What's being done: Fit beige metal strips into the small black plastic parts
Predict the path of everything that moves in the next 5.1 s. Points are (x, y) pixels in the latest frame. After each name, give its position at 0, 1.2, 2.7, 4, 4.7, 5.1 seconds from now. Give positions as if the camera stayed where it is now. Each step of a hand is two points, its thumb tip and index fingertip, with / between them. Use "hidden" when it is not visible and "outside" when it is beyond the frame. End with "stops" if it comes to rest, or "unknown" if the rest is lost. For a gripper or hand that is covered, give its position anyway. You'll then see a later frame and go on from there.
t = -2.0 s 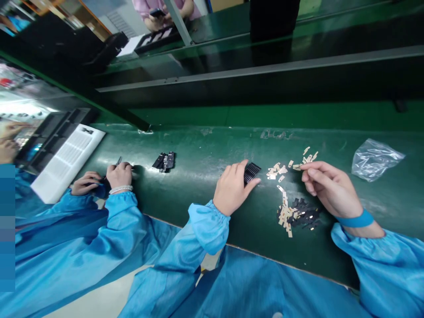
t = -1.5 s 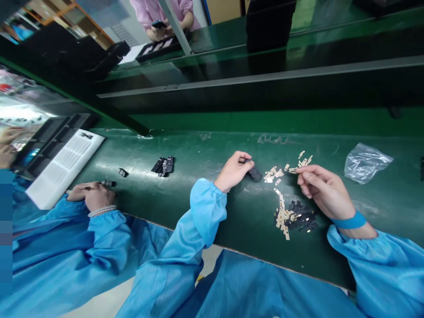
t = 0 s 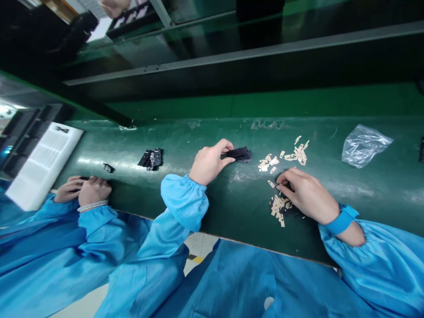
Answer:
black plastic part: (237, 153) (281, 152) (262, 152) (264, 152) (266, 153) (269, 157)
small beige and black strip: hidden (291, 159) (284, 163) (283, 168) (287, 166) (283, 171)
left hand: (233, 161)/(232, 151) (270, 154)/(268, 154) (275, 165)/(277, 160) (277, 170)/(278, 168) (275, 172)/(280, 170) (275, 173)/(279, 172)
right hand: (280, 185)/(279, 186) (292, 163)/(296, 156) (289, 169)/(287, 171) (292, 171)/(290, 169) (296, 165)/(293, 168) (286, 172)/(285, 175)

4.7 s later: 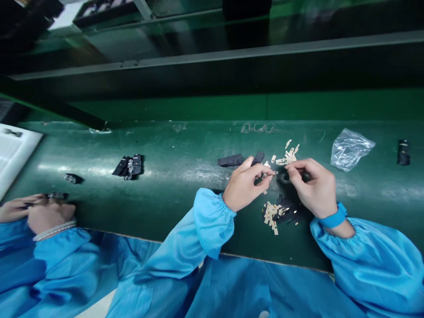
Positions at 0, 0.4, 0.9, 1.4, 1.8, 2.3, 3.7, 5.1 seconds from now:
black plastic part: (258, 158) (260, 162) (257, 159) (255, 158) (255, 163) (259, 165) (276, 172) (276, 172)
small beige and black strip: (279, 171) (275, 176) (275, 174) (281, 170) (278, 173) (289, 167) (282, 175) (281, 175)
left hand: (268, 178)/(272, 176) (267, 179)/(271, 177) (267, 177)/(271, 175) (265, 176)/(270, 174) (269, 175)/(265, 168) (263, 173)/(267, 159) (272, 179)/(282, 171) (274, 180)/(282, 173)
right hand: (288, 171)/(285, 174) (279, 178)/(277, 181) (282, 176)/(279, 177) (296, 168)/(293, 170) (284, 170)/(282, 174) (284, 171)/(288, 173) (279, 176)/(283, 178) (278, 177)/(281, 179)

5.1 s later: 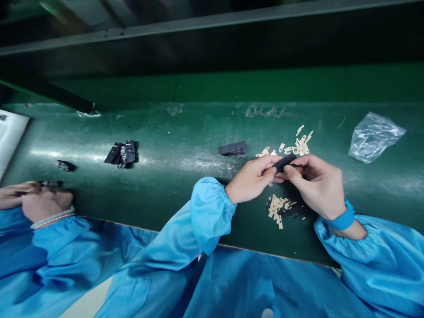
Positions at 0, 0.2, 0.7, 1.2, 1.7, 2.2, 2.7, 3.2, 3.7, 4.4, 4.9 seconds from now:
black plastic part: (284, 163) (284, 162) (278, 162) (274, 159) (278, 165) (282, 167) (282, 167) (282, 169) (282, 166) (285, 168) (282, 171)
left hand: (281, 171)/(290, 164) (280, 170)/(290, 163) (275, 168)/(281, 161) (277, 161)/(275, 161) (283, 174)/(274, 169) (286, 176)/(276, 174) (285, 176)/(276, 174) (282, 175)/(279, 173) (280, 171)/(280, 167) (285, 174)/(282, 171) (290, 172)/(275, 166)
right hand: (286, 168)/(289, 170) (286, 169)/(289, 169) (284, 168)/(293, 155) (302, 161)/(303, 155) (287, 171)/(285, 168) (291, 171)/(293, 174) (291, 170)/(294, 174) (290, 170)/(293, 174) (299, 164)/(305, 154) (291, 166)/(297, 171) (298, 162)/(297, 167)

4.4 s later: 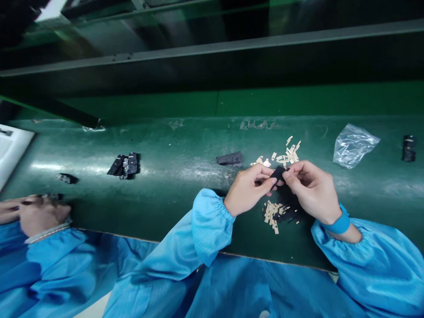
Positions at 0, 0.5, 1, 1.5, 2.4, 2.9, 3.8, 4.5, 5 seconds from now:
black plastic part: (277, 175) (276, 178) (279, 181) (279, 182) (333, 96) stops
black plastic part: hidden hidden hidden hidden (231, 157) (259, 170) (262, 165) (279, 186) (268, 176)
small beige and black strip: hidden hidden hidden hidden hidden hidden (274, 201) (288, 197) (278, 181)
left hand: (278, 181)/(275, 178) (281, 178)/(269, 174) (280, 182)/(270, 176) (279, 181)/(273, 175) (228, 162)/(231, 154) (258, 174)/(257, 172) (262, 170)/(265, 170) (280, 194)/(279, 188) (282, 187)/(279, 176)
right hand: (283, 173)/(289, 177) (288, 169)/(288, 174) (283, 179)/(285, 177) (282, 180)/(285, 177) (299, 156)/(294, 149) (288, 208)/(286, 207) (279, 200)/(280, 200) (291, 201)/(294, 204) (281, 182)/(285, 184)

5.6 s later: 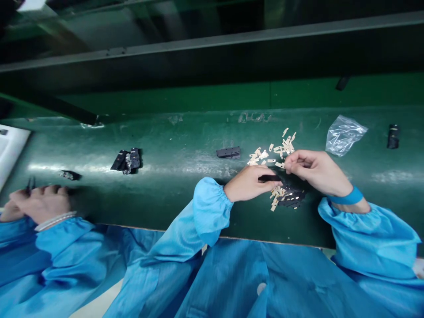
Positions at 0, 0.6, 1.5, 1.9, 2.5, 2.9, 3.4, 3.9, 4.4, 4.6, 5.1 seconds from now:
black plastic part: (270, 178) (260, 162) (263, 166) (254, 156) (259, 164) (260, 164) (255, 160) (258, 169) (257, 155) (262, 161) (261, 159)
small beige and black strip: (280, 164) (269, 158) (271, 162) (275, 160) (269, 162) (270, 162) (287, 156) (271, 164) (285, 156) stops
left hand: (281, 184)/(281, 185) (267, 163)/(268, 160) (264, 166)/(268, 165) (259, 159)/(260, 155) (267, 166)/(268, 165) (267, 167)/(267, 167) (264, 164)/(263, 164) (263, 166)/(262, 158) (262, 160)/(267, 154) (262, 167)/(274, 155) (266, 164)/(272, 159)
right hand: (284, 167)/(287, 169) (271, 158)/(274, 162) (272, 164)/(273, 168) (278, 162)/(279, 164) (274, 167)/(273, 167) (275, 167)/(272, 168) (293, 152)/(290, 154) (276, 161)/(276, 172) (280, 158)/(285, 161) (278, 161)/(283, 162) (281, 159)/(287, 159)

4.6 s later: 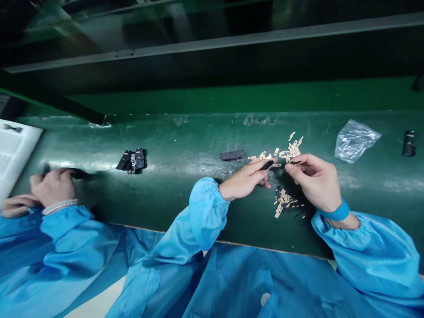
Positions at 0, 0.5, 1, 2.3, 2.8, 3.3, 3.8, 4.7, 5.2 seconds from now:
black plastic part: (266, 165) (266, 164) (265, 163) (281, 164) (281, 163) (281, 163) (276, 163) (276, 167) (278, 171)
left hand: (266, 172)/(279, 159) (271, 169)/(277, 164) (268, 162)/(269, 159) (277, 171)/(279, 162) (277, 171)/(279, 162) (277, 171)/(279, 162) (275, 168)/(275, 160) (278, 175)/(275, 172) (277, 175)/(279, 172)
right hand: (284, 166)/(289, 167) (287, 164)/(293, 164) (284, 167)/(290, 168) (281, 169)/(289, 173) (281, 169)/(289, 172) (281, 169)/(287, 172) (296, 164)/(307, 151) (283, 173)/(284, 174) (284, 173)/(287, 176)

